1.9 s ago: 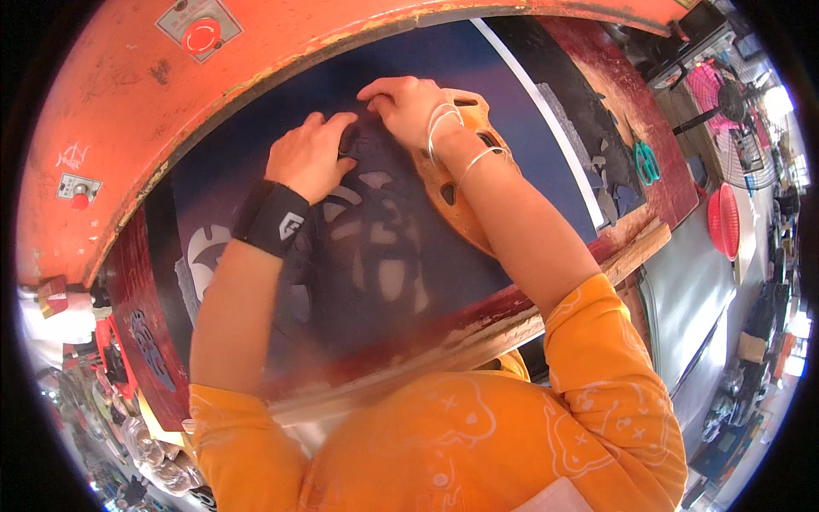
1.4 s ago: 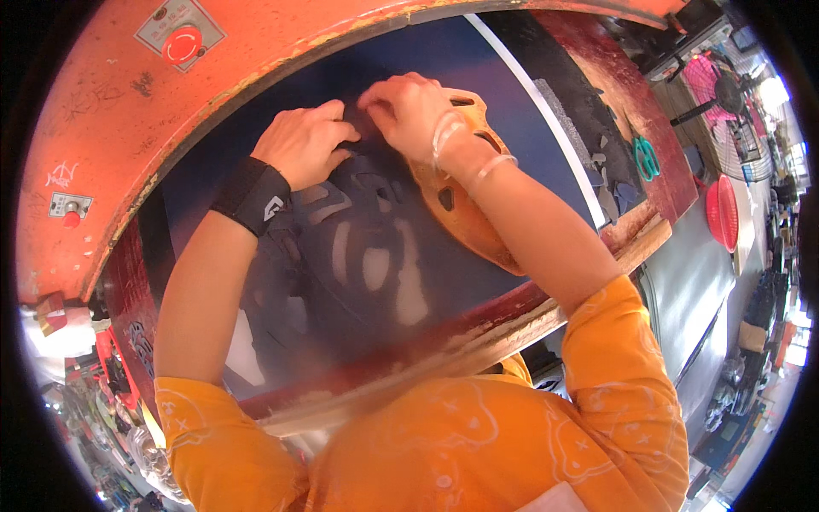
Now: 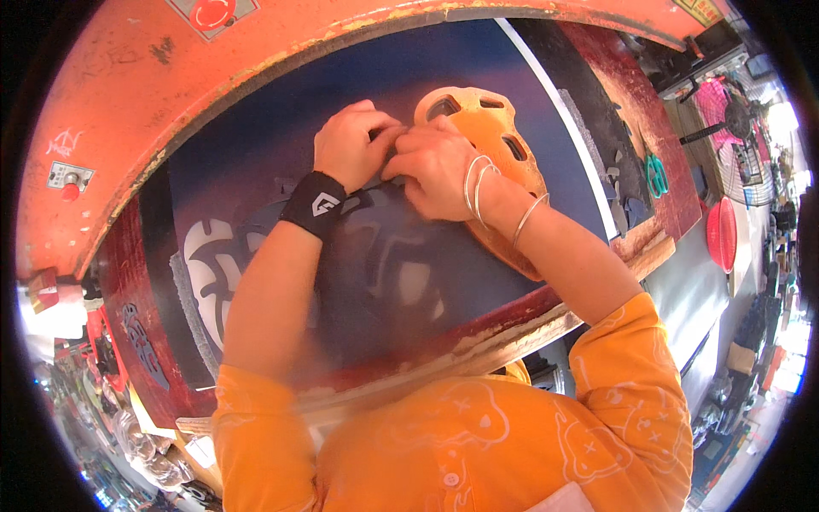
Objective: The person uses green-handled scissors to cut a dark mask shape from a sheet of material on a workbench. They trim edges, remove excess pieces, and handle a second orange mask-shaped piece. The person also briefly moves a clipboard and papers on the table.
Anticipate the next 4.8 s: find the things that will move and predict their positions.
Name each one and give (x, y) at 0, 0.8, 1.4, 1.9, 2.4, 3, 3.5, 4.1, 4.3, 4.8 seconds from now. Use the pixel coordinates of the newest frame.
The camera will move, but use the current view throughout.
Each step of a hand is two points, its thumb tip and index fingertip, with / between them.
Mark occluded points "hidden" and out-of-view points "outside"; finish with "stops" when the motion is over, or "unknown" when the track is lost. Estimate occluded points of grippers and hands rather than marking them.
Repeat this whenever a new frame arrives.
green-handled scissors: (655, 172) (655, 172) (655, 172) (647, 161) (666, 164) (477, 179) (449, 176) (446, 171) (446, 166) (448, 156)
orange mask-shaped template: (489, 166) (476, 167) (600, 126) stops
dark blue mask-shaped cutout: (390, 250) (393, 231) (394, 240) (389, 249) (408, 243) (416, 230) (408, 234) stops
left hand: (396, 132)/(394, 130) (390, 144)/(386, 123) (379, 146)/(384, 134) (368, 155)/(372, 140) (381, 152)/(382, 146) stops
right hand: (407, 185)/(393, 179) (451, 206)/(468, 135) (579, 139)/(582, 91) (634, 165)/(647, 150) (659, 175)/(664, 163) (491, 148)/(472, 224) (460, 137)/(434, 221) (465, 124)/(428, 215) (473, 113)/(425, 208) (476, 101)/(432, 197)

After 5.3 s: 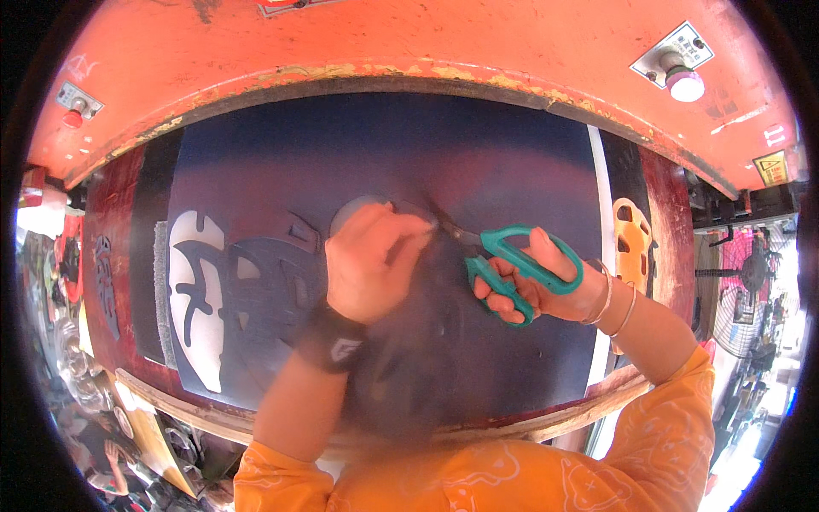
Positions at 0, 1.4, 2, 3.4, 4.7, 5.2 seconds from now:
green-handled scissors: (493, 256) (485, 114) (451, 213) stops
dark blue mask-shaped cutout: (407, 326) (292, 342) (162, 490) (182, 452) (177, 457) (171, 471)
left hand: (414, 235)/(416, 228) (153, 218)/(191, 237) (172, 494)/(168, 496) (179, 459)/(181, 445) (186, 469)/(176, 463) (176, 485)/(172, 479)
right hand: (540, 225)/(483, 292) (478, 118)/(487, 97) (382, 195)/(377, 179) (195, 468)/(200, 457) (185, 462)/(170, 440) (171, 475)/(179, 460)

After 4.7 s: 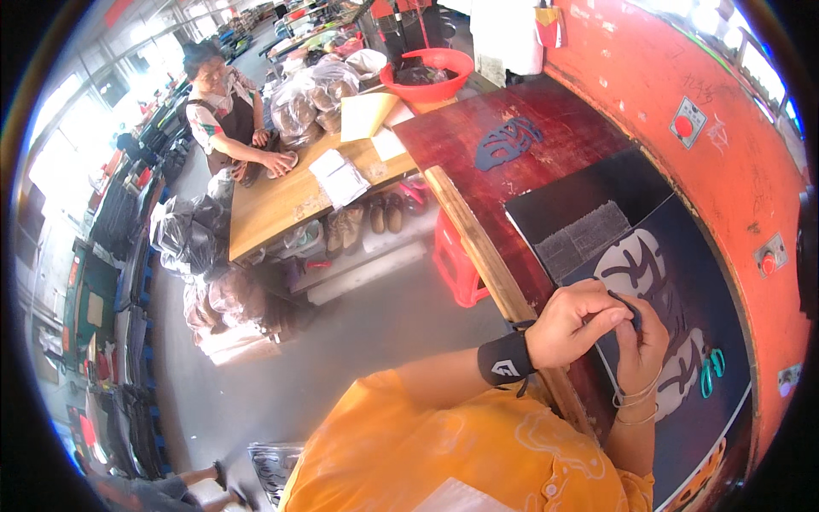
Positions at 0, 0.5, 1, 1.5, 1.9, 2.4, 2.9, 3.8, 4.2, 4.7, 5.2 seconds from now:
dark blue mask-shaped cutout: (622, 310) (600, 304) (591, 289) (585, 301) (577, 318) (557, 296) (571, 310) (526, 168) (493, 170) (456, 160) (486, 176)
left hand: (619, 322)/(623, 312) (593, 313)/(596, 308) (584, 299)/(581, 299) (568, 315)/(574, 315) (567, 371)/(562, 369) (539, 294)/(546, 289) (570, 304)/(580, 297) (524, 131)/(527, 148) (477, 118)/(502, 139) (444, 159)/(446, 154) (452, 129)/(460, 138)
right hand: (620, 318)/(619, 298) (610, 308)/(609, 310) (601, 296)/(604, 280) (577, 308)/(579, 295) (628, 262)/(615, 278) (566, 313)/(561, 277) (599, 322)/(628, 295) (551, 272)/(572, 240) (512, 148)/(501, 154) (447, 169)/(462, 142) (587, 157)/(573, 156)

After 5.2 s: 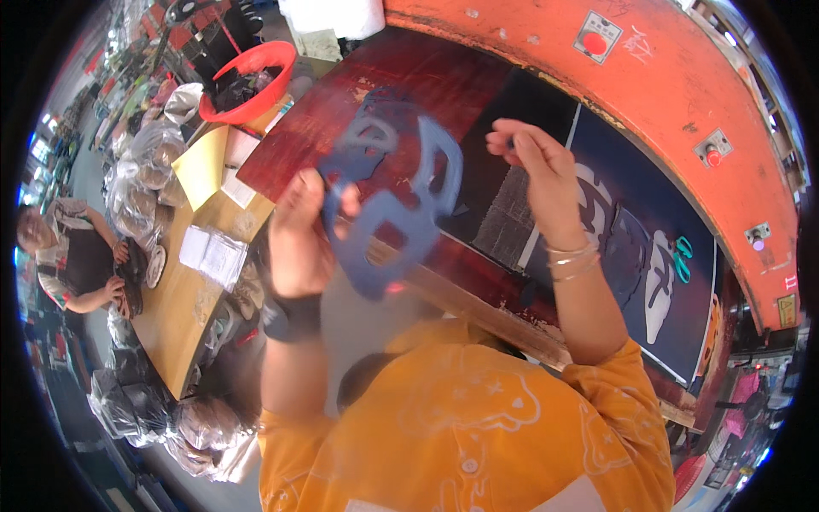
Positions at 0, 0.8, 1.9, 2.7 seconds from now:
green-handled scissors: (681, 257) (681, 257) (675, 262) (711, 344)
dark blue mask-shaped cutout: (388, 205) (373, 126) stops
left hand: (319, 172)/(334, 177) (420, 199)/(409, 172) (600, 342)/(624, 290) (583, 332)/(592, 317)
right hand: (515, 131)/(493, 132) (636, 335)/(649, 310) (671, 269)/(682, 249) (705, 345)/(713, 354)

